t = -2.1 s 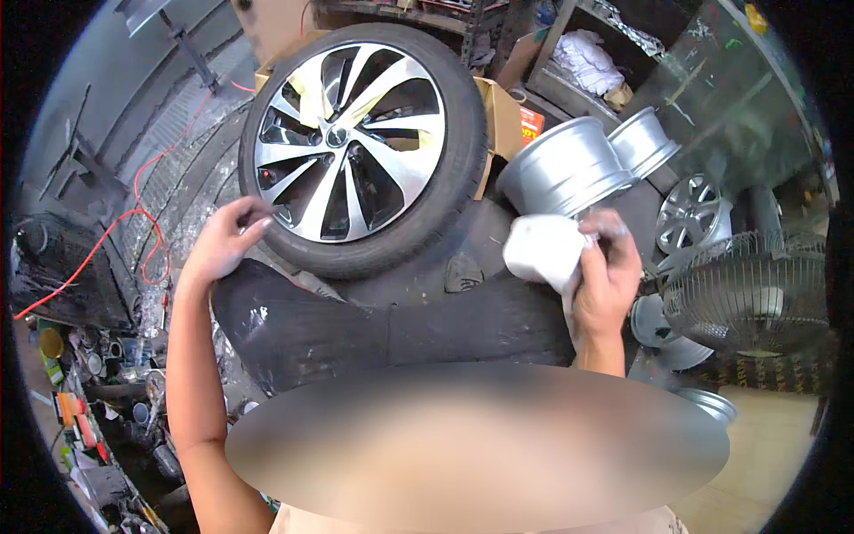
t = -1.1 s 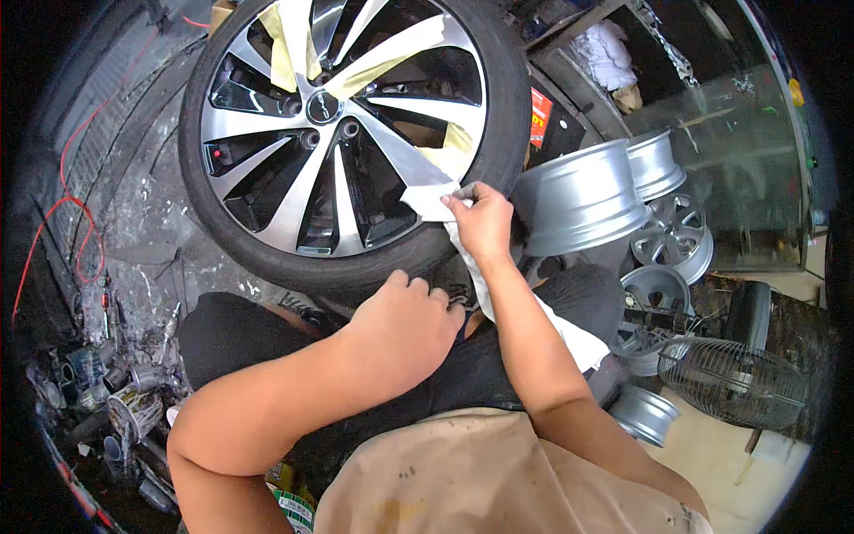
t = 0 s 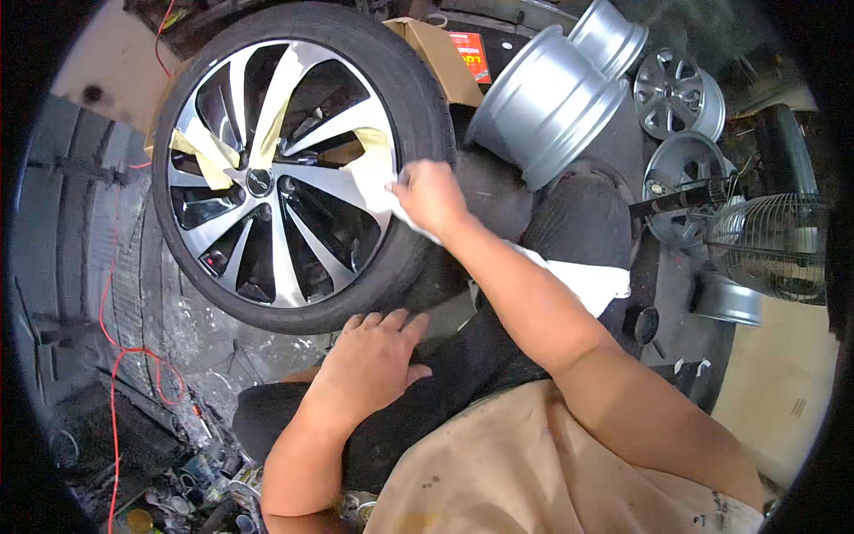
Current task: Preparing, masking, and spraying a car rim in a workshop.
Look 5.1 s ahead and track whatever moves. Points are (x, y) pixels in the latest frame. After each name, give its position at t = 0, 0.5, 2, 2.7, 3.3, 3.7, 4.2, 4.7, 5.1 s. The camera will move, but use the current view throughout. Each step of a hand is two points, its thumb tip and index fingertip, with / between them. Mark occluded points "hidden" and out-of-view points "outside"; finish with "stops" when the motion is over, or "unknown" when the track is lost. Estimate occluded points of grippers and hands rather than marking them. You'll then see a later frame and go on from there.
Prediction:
white cloth rag: (420, 227) (385, 195) (377, 228) (458, 211) (535, 278) (546, 285) (538, 283) stops
left hand: (425, 371)/(421, 317) (425, 364)/(420, 309) (440, 375)/(432, 334) (443, 369)/(439, 322) (445, 366)/(439, 312) (362, 244)/(347, 230) (375, 195)/(333, 145) (381, 172)/(331, 124) (388, 190)/(338, 140)
right hand: (387, 195)/(403, 192) (380, 191)/(399, 188) (375, 211)/(400, 202) (392, 153)/(408, 151) (377, 254)/(387, 250) (421, 353)/(418, 348) (416, 353)/(420, 350) (412, 345)/(420, 342) (411, 344)/(419, 341)

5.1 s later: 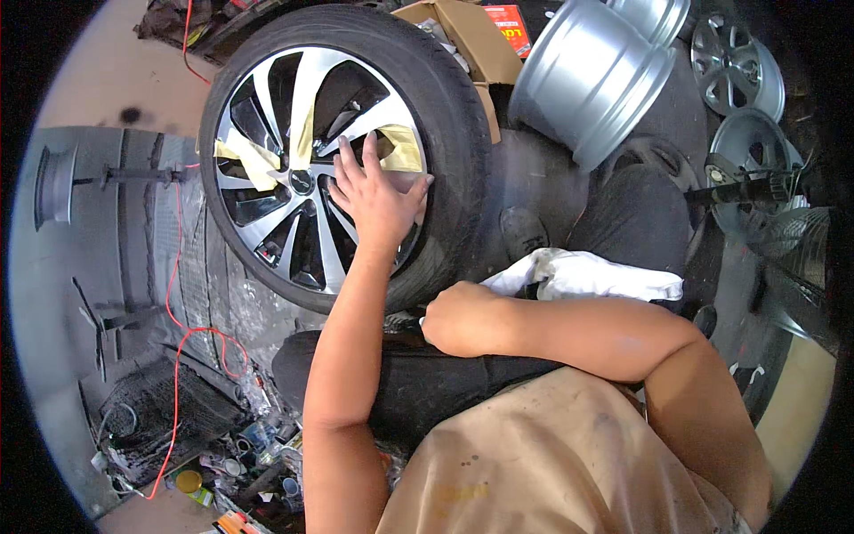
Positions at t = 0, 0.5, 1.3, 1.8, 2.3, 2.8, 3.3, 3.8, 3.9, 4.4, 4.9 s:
white cloth rag: (576, 275) (585, 273) (684, 328) (684, 328) hidden hidden hidden hidden hidden hidden hidden
roll of yellow masking tape: hidden hidden (664, 287) (677, 293) (694, 233) (396, 201) (401, 179) (403, 212) (405, 205) (386, 219) (399, 230)
left hand: (425, 181)/(367, 136) (424, 236)/(380, 176) (389, 304)/(387, 269) (440, 335)/(444, 326) (468, 322)/(450, 318) (344, 248)/(343, 242) (400, 245)/(368, 196) (398, 241)/(359, 189) (404, 243)/(366, 193) (410, 245)/(381, 208) (425, 252)/(408, 219)
right hand: (444, 336)/(454, 332) (462, 314)/(462, 300) (592, 382)/(592, 372) (645, 301)/(660, 296) (677, 256)/(729, 226) (416, 245)/(400, 182) (407, 229)/(406, 149) (446, 218)/(442, 183) (449, 213)/(442, 171) (423, 214)/(420, 202) (429, 219)/(436, 208)

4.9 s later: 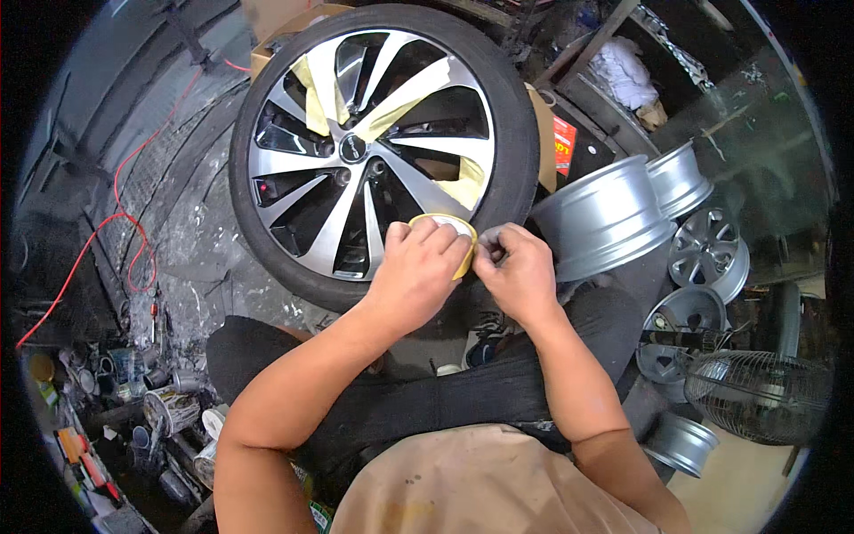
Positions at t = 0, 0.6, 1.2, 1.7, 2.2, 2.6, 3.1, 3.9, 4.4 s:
roll of yellow masking tape: (444, 244) (487, 236) (451, 263) (462, 318) (483, 308) (487, 293) (478, 297) (468, 297) (461, 297)
left hand: (455, 273)/(465, 239) (470, 258)/(464, 192) (424, 209)/(423, 209) (421, 155)/(413, 154) (518, 159)/(513, 154) (509, 134)/(507, 145) (498, 172)/(514, 153) (488, 174)/(501, 163) (489, 177)/(502, 164)
right hand: (478, 250)/(486, 244) (475, 272)/(489, 238) (432, 312)/(462, 246) (444, 337)/(459, 305) (464, 303)/(485, 266) (468, 287)/(487, 252) (460, 291)/(477, 254) unknown

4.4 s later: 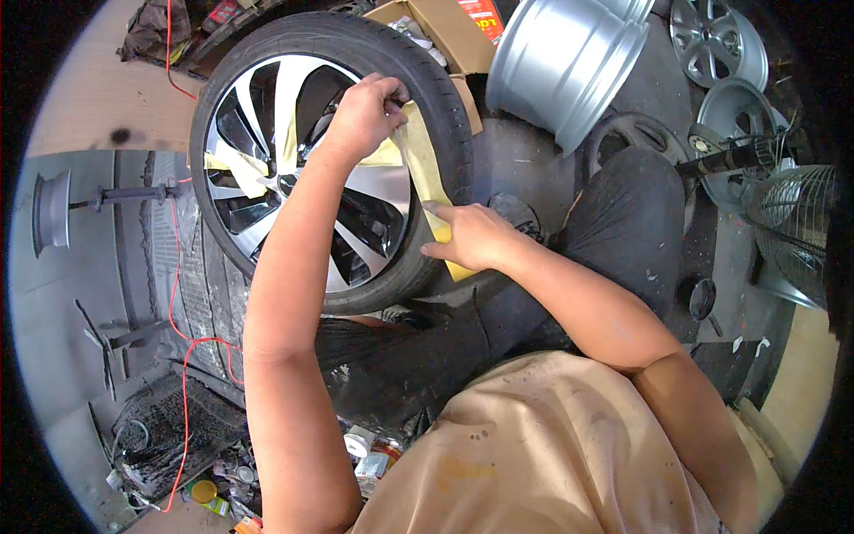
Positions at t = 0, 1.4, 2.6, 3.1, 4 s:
roll of yellow masking tape: (451, 247) (447, 257) (438, 256) (443, 286) (433, 281)
left hand: (401, 119)/(402, 99) (397, 118)/(404, 106) (406, 207)/(417, 199) (405, 206)/(415, 197) (418, 222)/(411, 197)
right hand: (428, 252)/(431, 205) (417, 247)/(424, 204) (419, 250)/(430, 210) (422, 268)/(426, 263) (416, 274)/(411, 266)

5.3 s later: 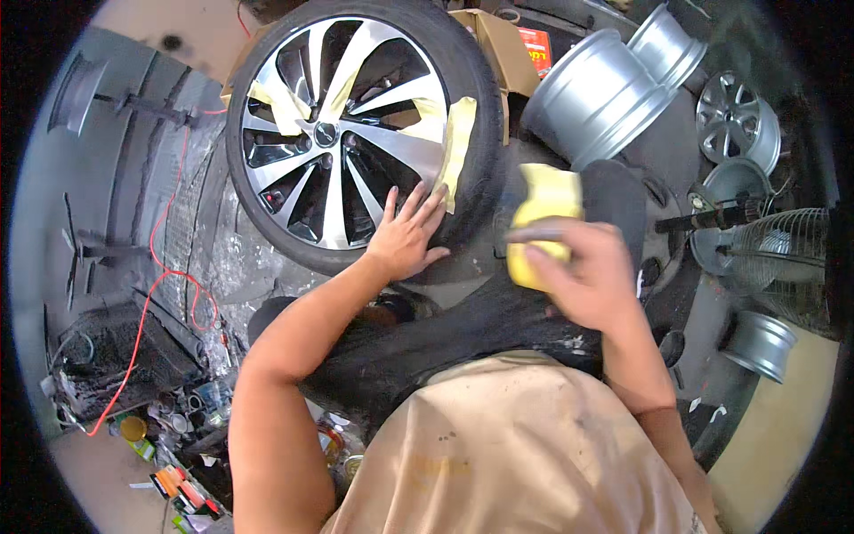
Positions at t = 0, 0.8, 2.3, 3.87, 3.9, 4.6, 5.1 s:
roll of yellow masking tape: (539, 247) hidden hidden (581, 308) (582, 308) (624, 157) (610, 98)
left hand: (445, 249)/(440, 204) (309, 321)/(301, 292) (287, 360)/(302, 331) (330, 359)/(341, 346) (335, 354)/(345, 342) (374, 111)/(343, 98) (360, 101)/(345, 90)
right hand: (529, 248)/(523, 241) (618, 236)/(618, 225) (400, 247)/(399, 236) (581, 312)/(593, 308) (582, 317)/(597, 306) (622, 154)/(635, 136) (614, 91)/(623, 83)

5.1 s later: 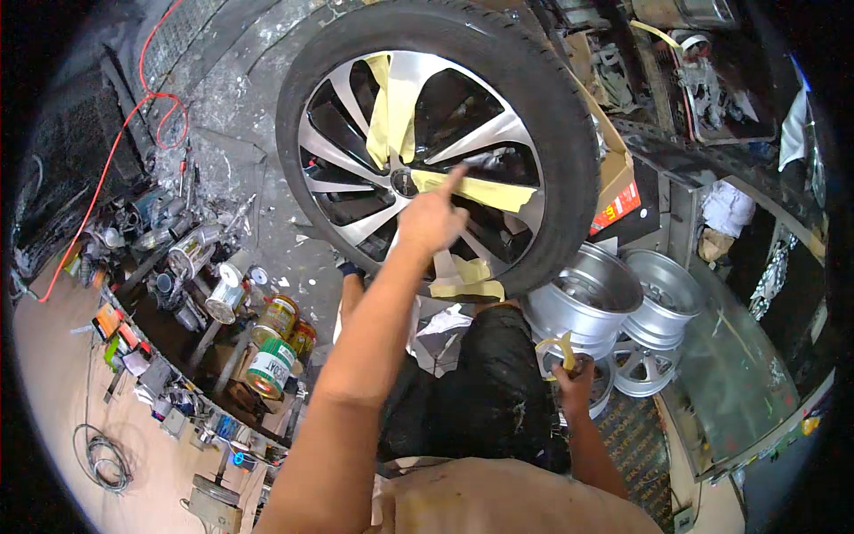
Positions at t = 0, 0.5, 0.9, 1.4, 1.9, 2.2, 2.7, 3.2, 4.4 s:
roll of yellow masking tape: (555, 358) (555, 347) (557, 348) (555, 346) (552, 350) (552, 350) (554, 348) (554, 345) (594, 334)
left hand: (458, 213)/(462, 164) (484, 217)/(495, 171) (448, 215)/(450, 170) (510, 292)/(521, 272) (434, 263)/(438, 236) (513, 226)/(482, 171) (453, 220)/(462, 165) (552, 242)/(528, 180) (438, 227)/(430, 170)
right hand: (555, 367)/(573, 357) (557, 356)/(575, 343) (559, 356)/(577, 346) (557, 354)/(576, 343) (554, 354)/(572, 344) (554, 354)/(573, 344) (559, 353)/(574, 343) (560, 346)/(574, 338) (597, 347)/(613, 331)

